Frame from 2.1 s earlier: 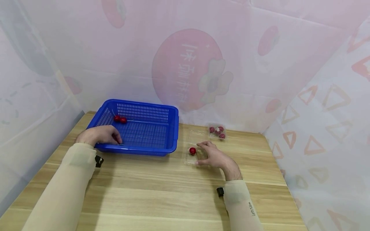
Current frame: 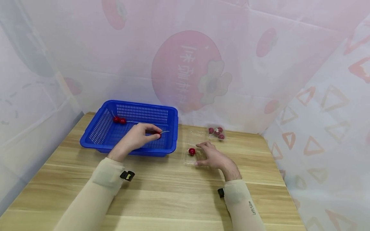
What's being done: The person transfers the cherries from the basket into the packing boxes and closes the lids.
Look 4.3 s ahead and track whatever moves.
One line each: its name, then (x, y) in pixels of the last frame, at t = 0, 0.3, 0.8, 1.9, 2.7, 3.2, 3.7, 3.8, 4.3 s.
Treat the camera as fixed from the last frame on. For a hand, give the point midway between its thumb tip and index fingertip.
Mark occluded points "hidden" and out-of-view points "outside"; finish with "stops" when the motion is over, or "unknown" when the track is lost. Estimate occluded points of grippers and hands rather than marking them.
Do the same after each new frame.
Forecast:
red cherry with stem: (159, 135) (166, 137) (179, 141) (191, 153) (193, 158) (193, 161) stops
left hand: (157, 135) (163, 136) (176, 140) (191, 154) (191, 160) (190, 154) (182, 144) (179, 141) (164, 131)

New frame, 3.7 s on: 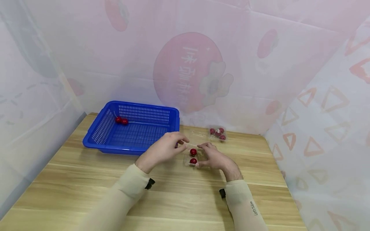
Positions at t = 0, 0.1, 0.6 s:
left hand: (184, 144) (181, 142) (165, 132)

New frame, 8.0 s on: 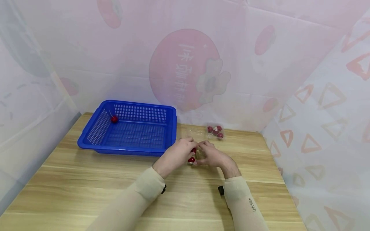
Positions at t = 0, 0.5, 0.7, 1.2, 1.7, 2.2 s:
left hand: (191, 151) (188, 154) (187, 155) (188, 152) (185, 142) (167, 132)

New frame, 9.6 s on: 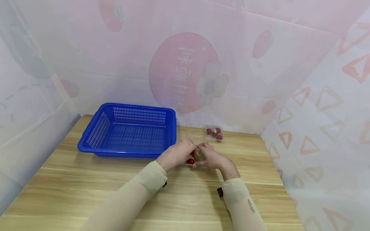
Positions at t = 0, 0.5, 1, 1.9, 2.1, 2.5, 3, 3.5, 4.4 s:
red cherry with stem: (193, 154) (196, 156) (197, 161) (196, 164) stops
left hand: (188, 155) (194, 153) (188, 163) (180, 173) stops
right hand: (189, 155) (189, 156) (189, 156) (189, 156) (190, 151) (191, 140) (187, 139) (187, 137) (192, 134)

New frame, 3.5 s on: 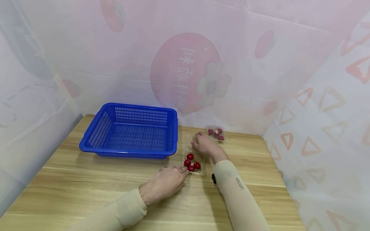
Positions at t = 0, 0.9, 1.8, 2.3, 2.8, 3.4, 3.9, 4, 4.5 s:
left hand: (181, 177) (182, 177) (182, 177) (180, 175) (173, 171) (179, 166) (178, 160) stops
right hand: (189, 138) (193, 134) (192, 147) (188, 154) (188, 161) (188, 161) (191, 159) (195, 158) (200, 159)

